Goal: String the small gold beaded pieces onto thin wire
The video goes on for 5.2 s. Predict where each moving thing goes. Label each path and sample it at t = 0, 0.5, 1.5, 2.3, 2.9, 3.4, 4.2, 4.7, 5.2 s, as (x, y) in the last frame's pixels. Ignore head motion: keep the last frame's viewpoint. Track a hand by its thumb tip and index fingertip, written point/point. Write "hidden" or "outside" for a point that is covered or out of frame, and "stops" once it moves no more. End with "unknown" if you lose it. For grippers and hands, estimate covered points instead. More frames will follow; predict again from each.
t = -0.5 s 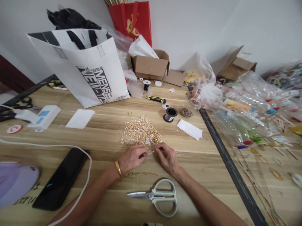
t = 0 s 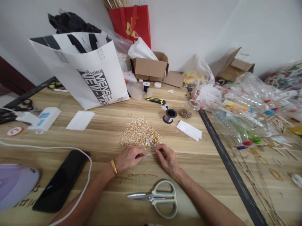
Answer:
left hand: (143, 156)/(145, 159) (139, 158)/(138, 162) (150, 151)/(151, 155) (150, 150)/(152, 153) (152, 149)/(153, 152) (152, 148)/(153, 152) (153, 153)/(153, 155) (154, 153)/(153, 155) (152, 150)/(153, 152)

